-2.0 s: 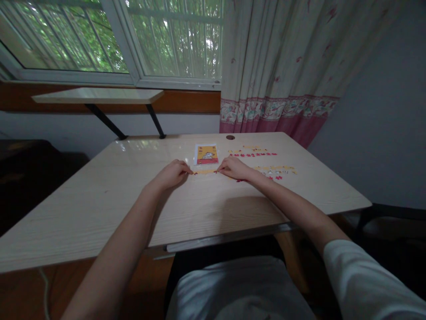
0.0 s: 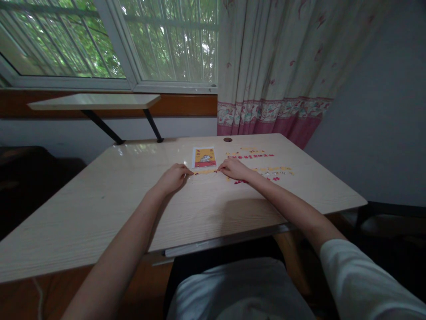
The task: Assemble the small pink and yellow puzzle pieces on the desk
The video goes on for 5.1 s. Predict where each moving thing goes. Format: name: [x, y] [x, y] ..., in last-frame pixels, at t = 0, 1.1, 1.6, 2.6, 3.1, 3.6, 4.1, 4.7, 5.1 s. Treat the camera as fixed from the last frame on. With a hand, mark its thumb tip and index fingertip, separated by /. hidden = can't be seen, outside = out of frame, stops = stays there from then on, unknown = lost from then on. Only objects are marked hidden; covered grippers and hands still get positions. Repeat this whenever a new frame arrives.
small yellow puzzle piece: hidden hidden hidden [237, 151] [203, 170] [199, 170] [199, 173] [194, 173] [194, 175]
left hand: [185, 174]/[194, 174] [183, 174]/[192, 174] [183, 175]/[192, 173] [186, 173]/[193, 173] [201, 172]/[201, 173] [201, 172]/[200, 173] [198, 174]/[198, 177] [186, 174]/[192, 174] [184, 176]/[193, 177]
right hand: [222, 170]/[217, 170] [241, 153]/[238, 152] [241, 154]/[237, 152] [239, 154]/[241, 157] [204, 169]/[206, 171] [208, 170]/[205, 167] [203, 174]/[202, 172] [198, 176]/[199, 175] [197, 177]/[198, 175]

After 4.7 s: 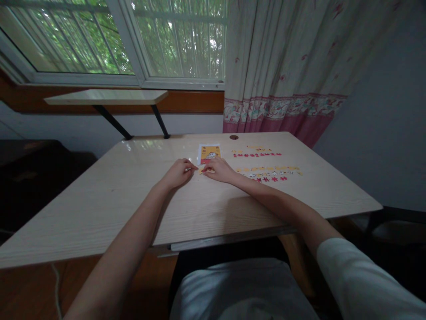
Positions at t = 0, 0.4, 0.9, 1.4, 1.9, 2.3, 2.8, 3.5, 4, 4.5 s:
right hand: [204, 173]/[204, 172] [203, 173]/[203, 172] [204, 173]/[202, 172] [204, 173]/[202, 172] [225, 162]/[223, 162] [222, 166]/[221, 166] [223, 168]/[221, 167] [228, 161]/[226, 161] [248, 149]/[248, 150] [241, 152]/[242, 151]

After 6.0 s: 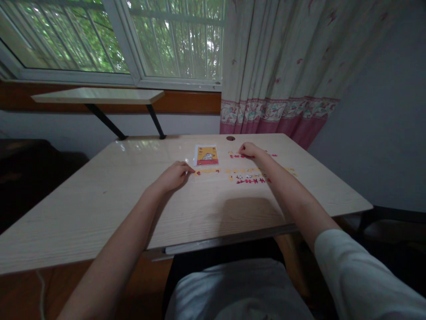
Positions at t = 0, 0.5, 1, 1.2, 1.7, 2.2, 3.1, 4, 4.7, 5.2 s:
small yellow puzzle piece: hidden hidden hidden hidden hidden hidden [242, 145] [209, 168] [211, 170] [210, 166]
left hand: [187, 172]/[195, 172] [186, 173]/[195, 173] [186, 172]/[195, 173] [188, 172]/[195, 173] [187, 172]/[195, 173] [188, 172]/[196, 173] [187, 173]/[195, 173] [212, 172]/[210, 175] [212, 173]/[209, 174] [212, 170]/[208, 171]
right hand: [239, 153]/[241, 156] [242, 150]/[243, 153] [266, 148]/[266, 149] [258, 148]/[257, 147] [245, 150]/[244, 148] [246, 152]/[247, 151] [241, 149]/[240, 149] [210, 167]/[208, 165] [210, 167]/[207, 163] [211, 168]/[210, 165]

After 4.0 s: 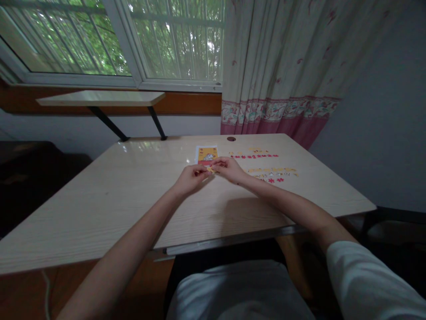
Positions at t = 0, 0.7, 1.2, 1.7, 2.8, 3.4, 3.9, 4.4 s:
left hand: [212, 173]/[210, 176] [213, 174]/[209, 175] [212, 171]/[209, 172] [211, 169]/[206, 173] [211, 170]/[208, 172] [210, 171]/[210, 171] [207, 169]/[208, 164] [209, 171]/[207, 167]

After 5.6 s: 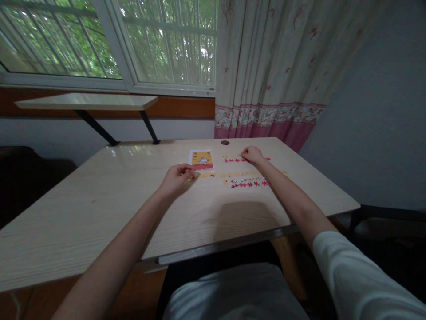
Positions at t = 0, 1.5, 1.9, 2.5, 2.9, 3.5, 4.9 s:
yellow puzzle piece with dark red mark: hidden hidden hidden hidden [253, 154] [251, 155] [213, 176]
left hand: [197, 173]/[195, 172] [182, 172]/[184, 170] [181, 171]/[183, 170] [180, 172]/[184, 170] [182, 172]/[184, 170] [183, 172]/[185, 170] [217, 183]/[216, 186]
right hand: [243, 155]/[243, 155] [249, 151]/[247, 151] [243, 154]/[243, 152] [254, 151]/[253, 151] [260, 154]/[260, 154] [252, 156]/[251, 155] [215, 181]/[213, 175]

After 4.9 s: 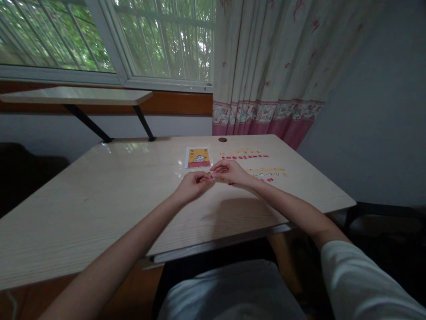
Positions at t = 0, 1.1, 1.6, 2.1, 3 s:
left hand: [213, 181]/[212, 184] [195, 175]/[198, 176] [200, 180]/[204, 174] stops

